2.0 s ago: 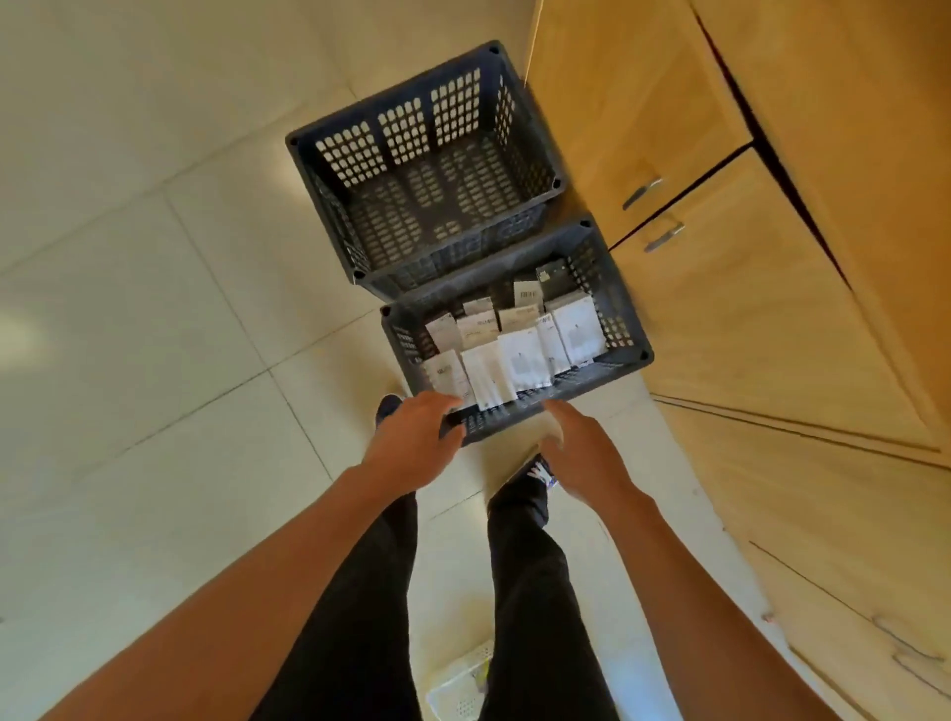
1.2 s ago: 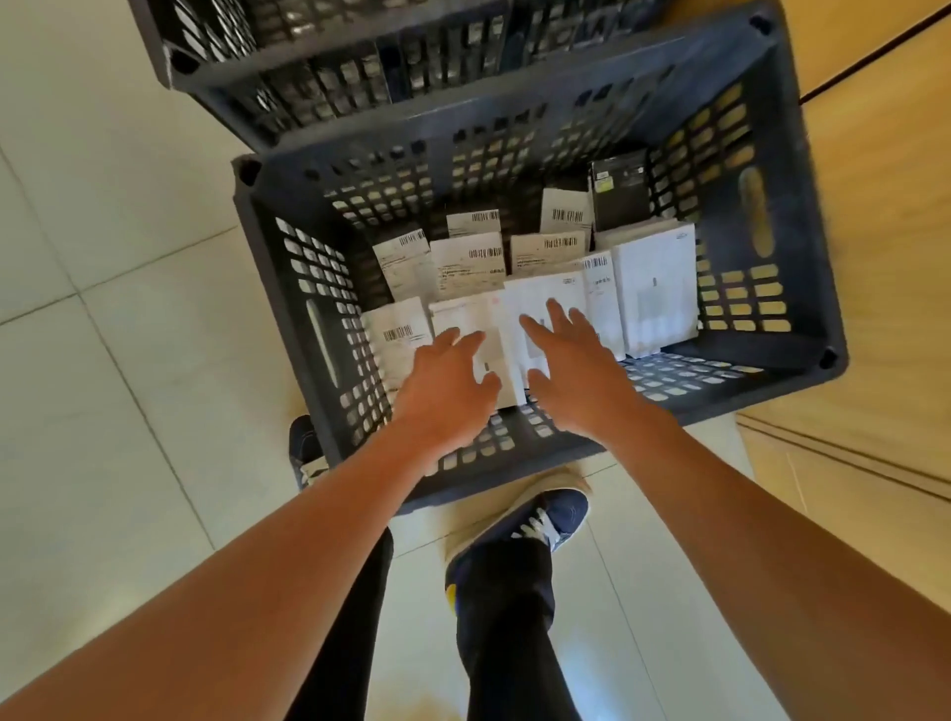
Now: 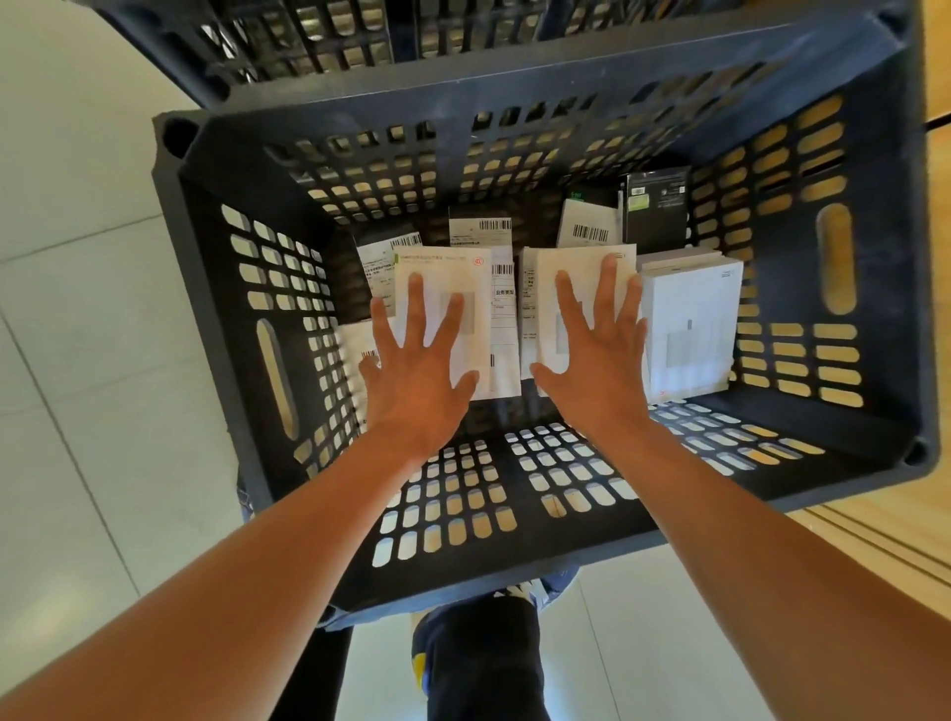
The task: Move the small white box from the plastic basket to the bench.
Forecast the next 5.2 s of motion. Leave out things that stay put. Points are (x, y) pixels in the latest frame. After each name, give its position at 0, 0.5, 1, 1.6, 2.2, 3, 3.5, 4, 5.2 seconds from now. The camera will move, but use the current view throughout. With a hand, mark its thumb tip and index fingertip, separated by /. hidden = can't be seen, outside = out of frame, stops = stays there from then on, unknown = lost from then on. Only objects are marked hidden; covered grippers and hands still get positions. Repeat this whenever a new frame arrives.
small white box with red logo: (443, 320) (441, 300) (392, 312) hidden hidden hidden hidden hidden hidden
small white box with grey charger picture: (585, 312) (581, 310) (628, 335) hidden hidden hidden hidden hidden hidden
left hand: (471, 370)/(449, 292) (495, 374)/(453, 278) (473, 417)/(427, 280) unknown
right hand: (532, 361)/(570, 270) (522, 361)/(582, 273) (554, 398)/(625, 296) unknown

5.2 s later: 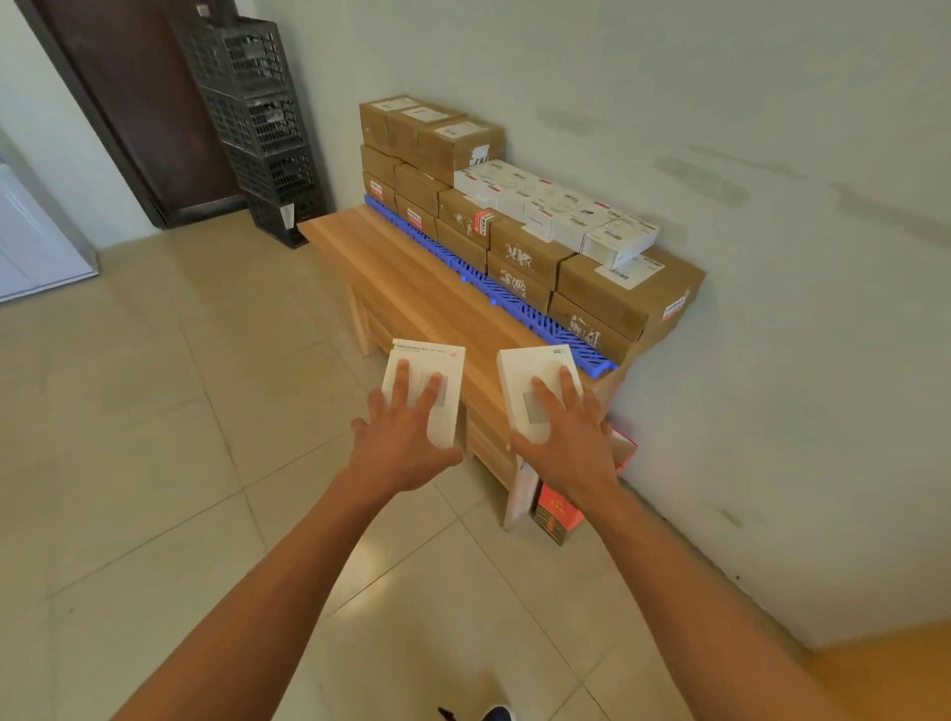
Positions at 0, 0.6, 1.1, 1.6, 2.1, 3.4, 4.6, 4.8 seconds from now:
small white box with red logo: (423, 392) (453, 286) (510, 251) (566, 215) (584, 214) stops
small white box with grey charger picture: (539, 394) (541, 300) (572, 266) (615, 232) (619, 228) (612, 175) (638, 246) (644, 263)
left hand: (458, 455)/(437, 375) (466, 325)/(461, 268) (511, 283)/(520, 237) (562, 238)/(576, 201) (581, 230)/(594, 206) (606, 172)/(616, 153) (625, 233)/(642, 226) (617, 241)/(635, 236)
right hand: (511, 433)/(537, 380) (512, 326)/(543, 293) (543, 284)/(578, 261) (585, 242)/(618, 230) (591, 236)/(622, 228) (619, 179)/(621, 171) (610, 270)/(639, 248) (618, 282)/(644, 262)

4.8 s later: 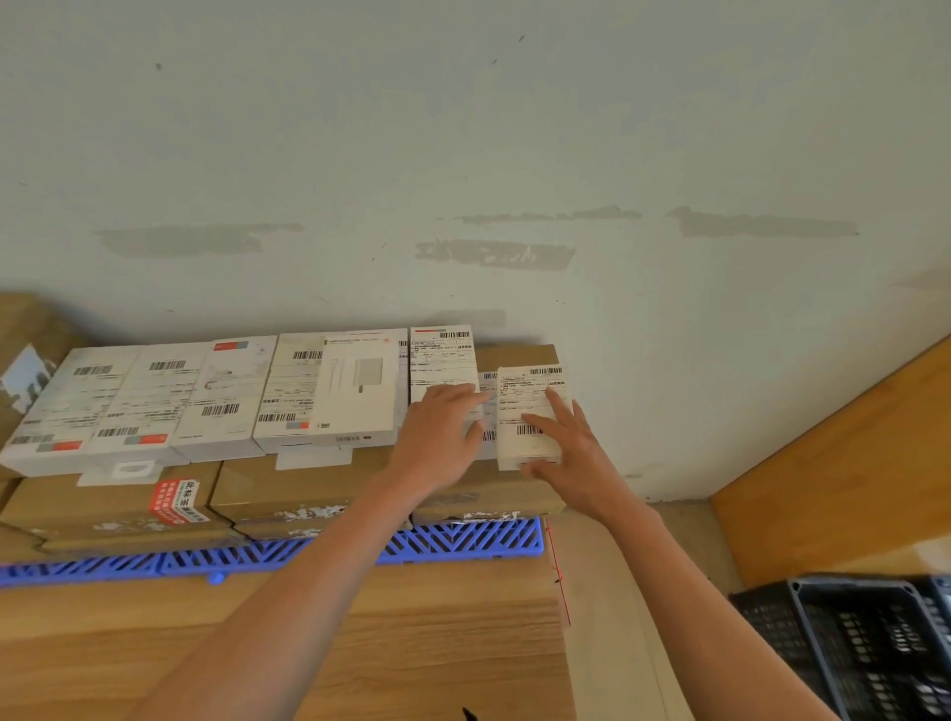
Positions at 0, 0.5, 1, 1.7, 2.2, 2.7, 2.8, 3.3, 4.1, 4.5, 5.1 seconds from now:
small white box with red logo: (358, 384) (358, 384) (358, 384) (361, 384) (385, 368) (398, 371) (388, 379) (228, 445) outside outside (12, 376)
small white box with grey charger picture: (530, 415) (514, 391) (507, 376) stops
left hand: (480, 417)/(488, 386) (463, 431)/(475, 413) (463, 430)/(474, 411) (399, 417)/(372, 372) (357, 374)/(371, 339) (353, 396)/(348, 367) (355, 420)/(337, 376) (181, 512)/(161, 474) outside outside outside
right hand: (525, 468)/(525, 411) (513, 438)/(509, 385) (504, 422)/(498, 375) (453, 419)/(443, 380) (396, 401)/(396, 353) (393, 439)/(392, 376) (382, 460)/(380, 393) (256, 536)/(230, 472) outside outside outside

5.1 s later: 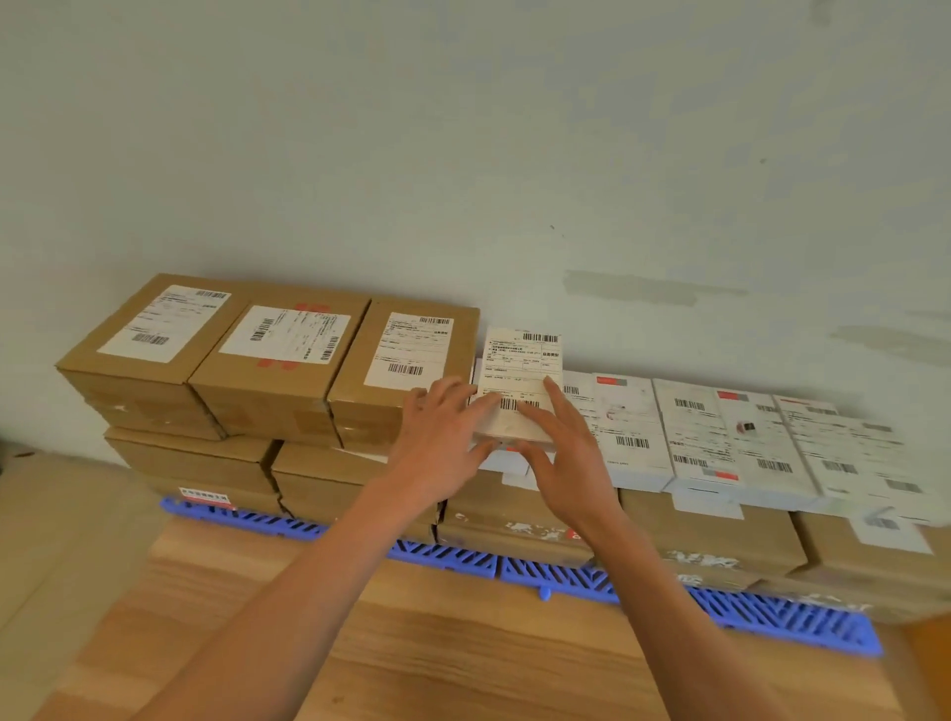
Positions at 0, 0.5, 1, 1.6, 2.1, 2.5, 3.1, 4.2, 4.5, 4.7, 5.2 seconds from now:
small white box with red logo: (519, 384) (507, 399) (504, 395) (504, 397) (504, 397) hidden hidden hidden hidden hidden hidden
left hand: (498, 438)/(497, 388) (483, 451)/(488, 425) (467, 453)/(479, 433) (492, 451)/(500, 420) (717, 568)/(731, 532) outside outside unknown
right hand: (518, 442)/(519, 404) (514, 450)/(511, 418) (507, 443)/(506, 411) (535, 461)/(539, 428) (800, 647)/(807, 606) outside unknown

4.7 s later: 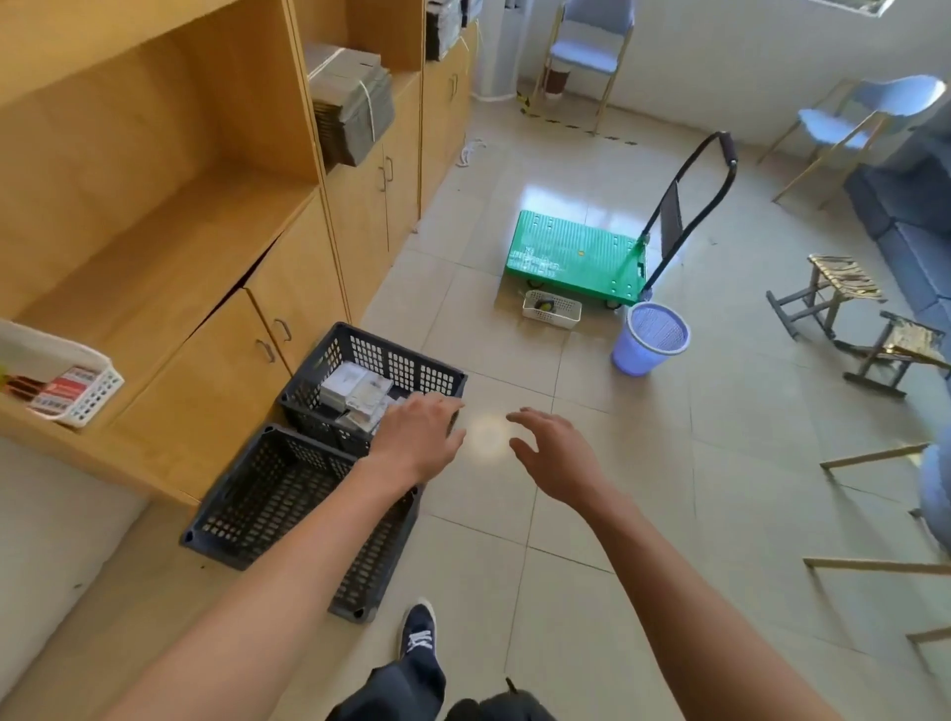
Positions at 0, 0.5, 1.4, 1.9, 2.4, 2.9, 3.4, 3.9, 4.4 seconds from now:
small white box with shipping label: hidden hidden (395, 408) (395, 408) (395, 408) (395, 408) (389, 417) (381, 425) (381, 427)
small white box with shipping label: hidden hidden (369, 383) (369, 383) (369, 383) (369, 383) (370, 396) stops
left hand: (462, 425)/(459, 400) (501, 320)/(489, 305) (388, 312)/(377, 317) (404, 336)/(391, 345) (406, 379)/(396, 391) (400, 409)/(388, 424) (399, 410)/(382, 430) (388, 419)/(373, 436) (389, 408)/(374, 436)
right hand: (516, 442)/(510, 418) (542, 316)/(532, 304) (426, 283)/(409, 284) (413, 305)/(396, 311) (405, 356)/(388, 364) (383, 389)/(364, 396) (392, 397)/(368, 404) (390, 404)/(360, 408) (392, 408)/(360, 408)

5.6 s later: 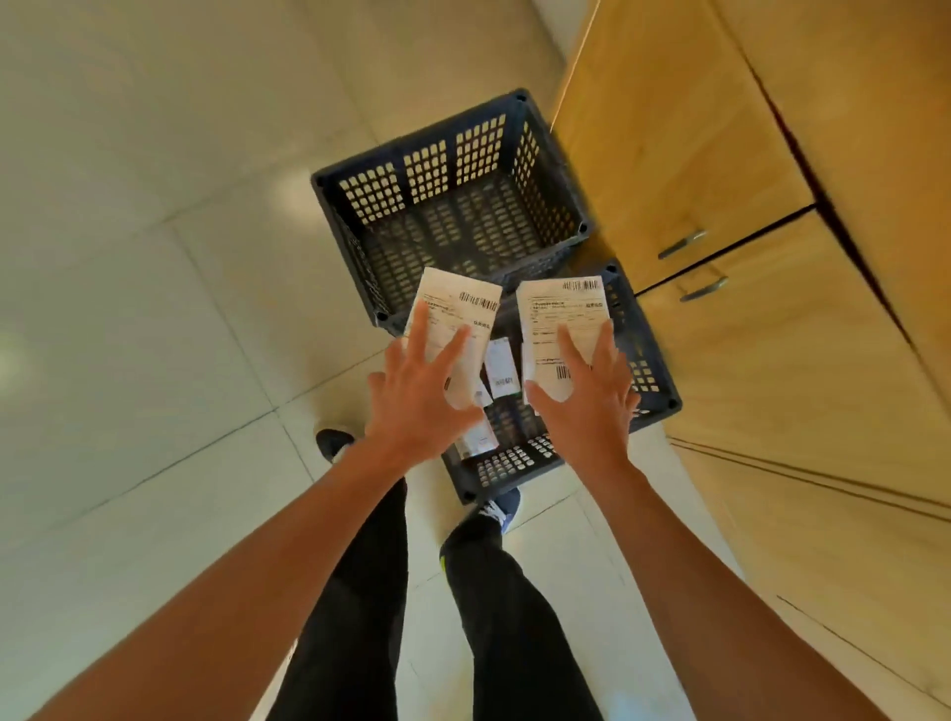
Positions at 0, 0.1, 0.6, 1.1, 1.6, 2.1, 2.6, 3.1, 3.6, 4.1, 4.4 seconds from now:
small white box with shipping label: (450, 333) (407, 314) outside hidden hidden hidden hidden hidden hidden hidden hidden
small white box with shipping label: (565, 336) (550, 315) outside hidden hidden hidden hidden hidden hidden hidden outside
left hand: (487, 408)/(464, 326) (454, 399)/(426, 303) outside unknown
right hand: (530, 382)/(566, 328) (512, 367)/(546, 306) (22, 202)/(8, 18) unknown

